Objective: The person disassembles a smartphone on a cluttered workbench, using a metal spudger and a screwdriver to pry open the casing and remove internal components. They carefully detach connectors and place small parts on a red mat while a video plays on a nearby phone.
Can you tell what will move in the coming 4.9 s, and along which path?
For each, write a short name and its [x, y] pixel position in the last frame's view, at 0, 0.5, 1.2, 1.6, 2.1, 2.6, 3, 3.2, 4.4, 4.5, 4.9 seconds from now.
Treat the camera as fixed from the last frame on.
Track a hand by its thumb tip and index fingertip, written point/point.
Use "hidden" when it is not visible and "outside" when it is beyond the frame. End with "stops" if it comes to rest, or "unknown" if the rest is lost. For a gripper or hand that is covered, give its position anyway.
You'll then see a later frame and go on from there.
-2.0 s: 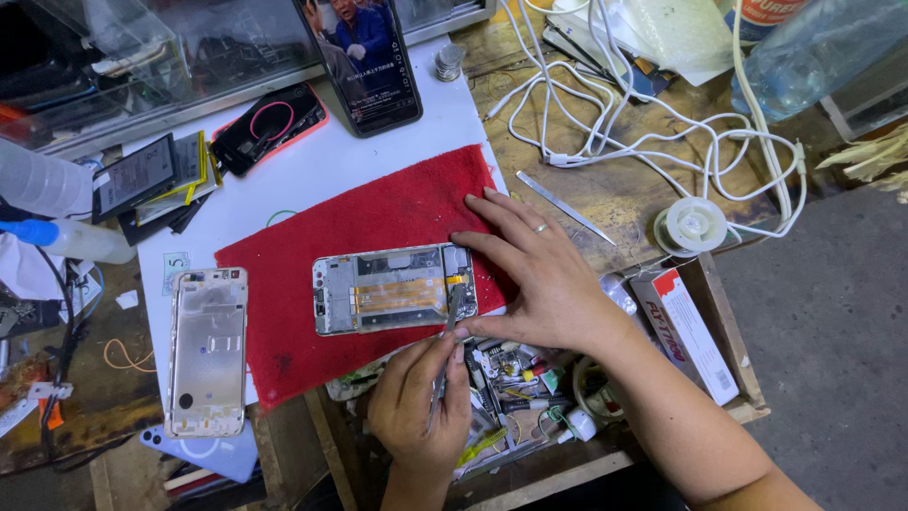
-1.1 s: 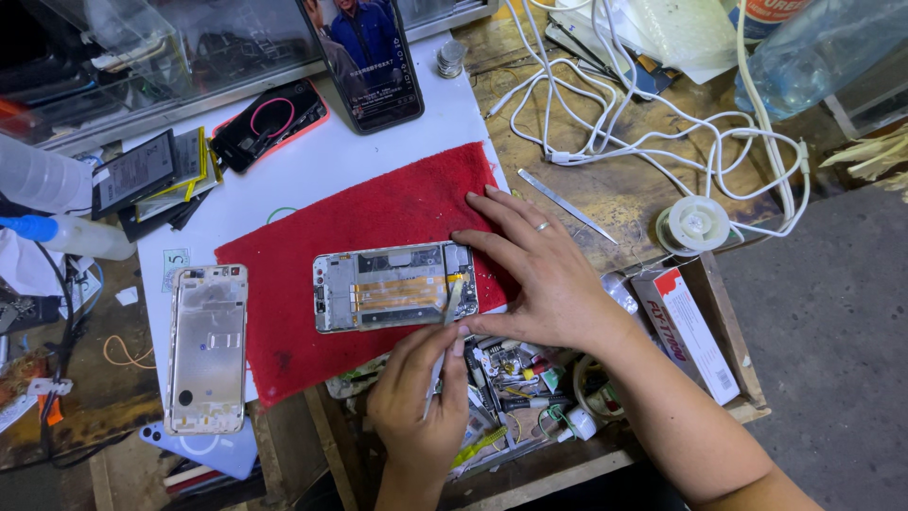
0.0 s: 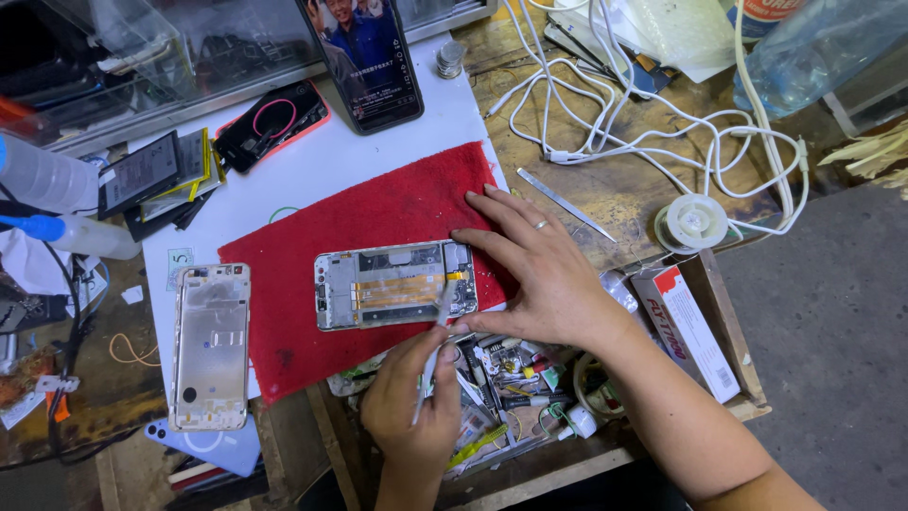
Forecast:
flat metal spudger: [430, 358] [406, 340] [408, 345] [412, 351] [411, 346] [413, 346] [422, 360] [422, 369] [415, 356] stops
left hand: [446, 347]/[438, 329] [407, 340]/[410, 327] [411, 345]/[413, 328] [424, 353]/[416, 336] [422, 349]/[414, 334] [418, 357]/[409, 339] [425, 373]/[418, 357] [429, 380]/[419, 361] [420, 368]/[417, 355] [420, 367]/[417, 355] [410, 369]/[410, 348]

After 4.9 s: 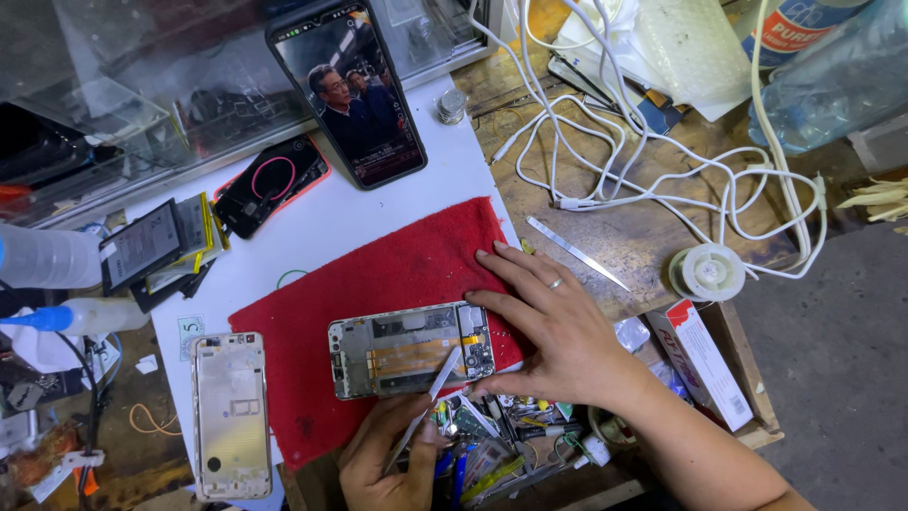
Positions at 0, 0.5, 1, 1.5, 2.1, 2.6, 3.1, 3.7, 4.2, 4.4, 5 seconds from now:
opened smartphone chassis with orange flex cable: [410, 351] [417, 351] [420, 352] [423, 357] [420, 309] [407, 321] [403, 316] stops
flat metal spudger: [423, 409] [416, 417] [415, 438] hidden hidden hidden [454, 423] [462, 427] [463, 434] stops
left hand: [423, 425]/[422, 401] [414, 435]/[406, 410] [418, 440]/[414, 429] [433, 443]/[423, 437] [434, 441]/[425, 434] [428, 447]/[418, 447] [459, 438]/[454, 431] [467, 434]/[460, 431] stops
right hand: [474, 397]/[475, 294] [484, 406]/[487, 305] [487, 411]/[495, 311] [487, 418]/[496, 316] [452, 404]/[510, 315] [476, 395]/[479, 351] [468, 408]/[432, 359] stops

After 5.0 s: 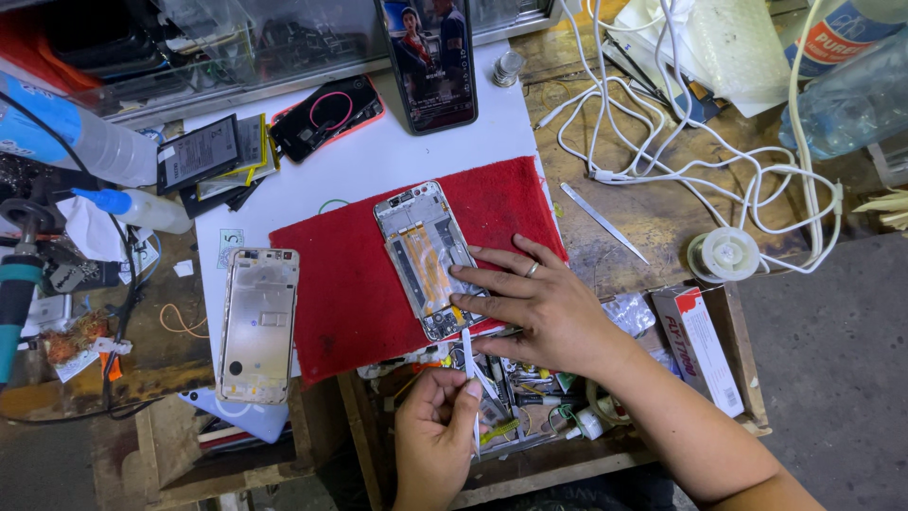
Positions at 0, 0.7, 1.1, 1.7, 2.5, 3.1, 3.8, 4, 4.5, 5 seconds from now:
flat metal spudger: [471, 389] [473, 384] [474, 384] [475, 390] [473, 392] [467, 383] [468, 386] [467, 384] [457, 383] [452, 386]
left hand: [474, 385]/[472, 385] [478, 385]/[471, 380] [478, 384]/[471, 380] [481, 388]/[477, 389] [477, 392]/[470, 389] [472, 387]/[467, 387] [471, 385]/[468, 387] [471, 384]/[468, 384] [460, 385]/[455, 381] [454, 392]/[448, 391]
right hand: [477, 355]/[460, 305] [477, 351]/[457, 305] [477, 351]/[457, 303] [480, 350]/[458, 301] [479, 345]/[462, 306] [484, 352]/[462, 305] [482, 351]/[462, 306] [483, 349]/[463, 306] [484, 344]/[465, 309] [467, 323]/[460, 296]

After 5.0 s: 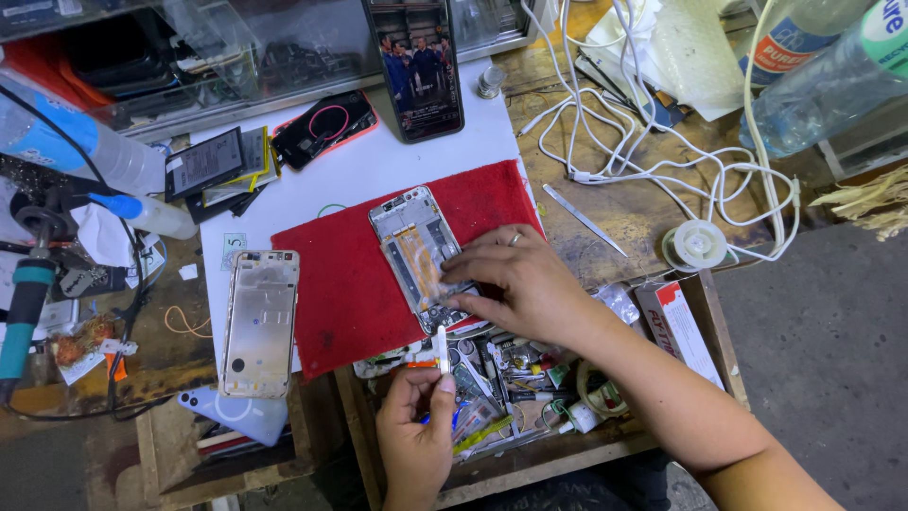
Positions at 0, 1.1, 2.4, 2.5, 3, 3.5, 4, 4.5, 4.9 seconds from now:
flat metal spudger: [445, 373] [404, 360] [350, 313] stops
left hand: [447, 380]/[443, 379] [410, 359]/[405, 337] [497, 427]/[493, 419] [494, 420]/[489, 413] [512, 431]/[506, 421] [531, 454]/[524, 446] stops
right hand: [456, 306]/[450, 281] [448, 286]/[451, 273] [450, 306]/[443, 290] stops

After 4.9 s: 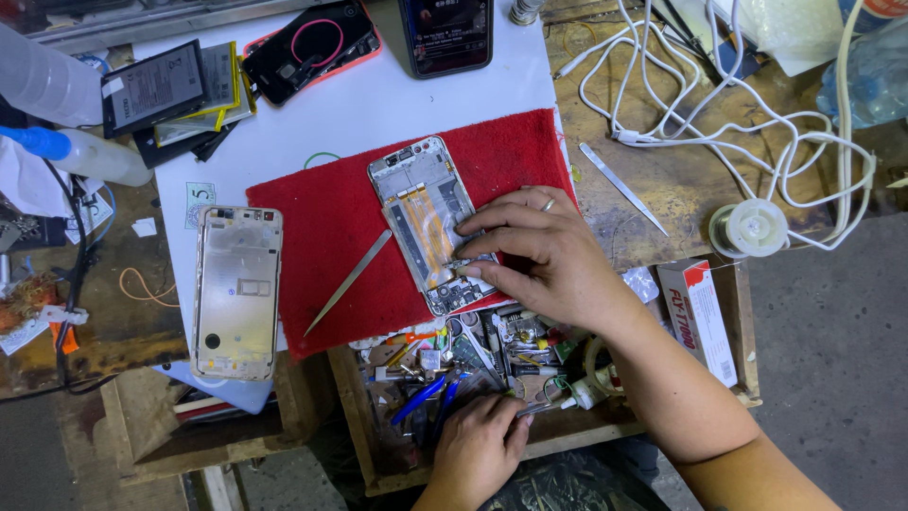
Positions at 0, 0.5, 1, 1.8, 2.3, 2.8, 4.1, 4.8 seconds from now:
orange screwdriver with yellow cap: [421, 336] [421, 336] [421, 336] [414, 336] [445, 372] [447, 295] [478, 287] [500, 282]
left hand: [527, 419]/[520, 410] [526, 420]/[521, 412] [417, 378]/[409, 366] [392, 362]/[389, 347] [451, 382]/[441, 359] [457, 298]/[410, 300] [483, 294]/[454, 285] [479, 289]/[449, 271]

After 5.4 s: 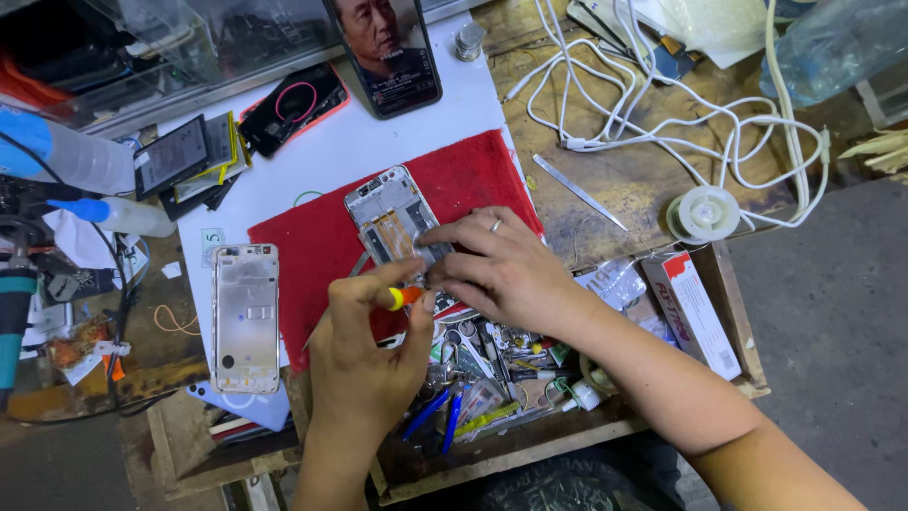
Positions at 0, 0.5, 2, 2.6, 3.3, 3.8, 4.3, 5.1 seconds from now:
orange screwdriver with yellow cap: [407, 295] [396, 284] [400, 305] [408, 290] [398, 292] [391, 282] [382, 295] [378, 292]
left hand: [426, 293]/[379, 291] [424, 281]/[375, 279] [431, 297]/[384, 301] [426, 290]/[379, 291] [427, 289]/[369, 286] [420, 283]/[358, 278] [411, 290]/[345, 295] [410, 287]/[333, 293]
right hand: [441, 292]/[443, 275] [462, 310]/[437, 277] [462, 319]/[436, 281] [463, 318]/[436, 282] [463, 319]/[436, 284] [463, 319]/[438, 284] [457, 317]/[437, 284] [461, 306]/[448, 289]

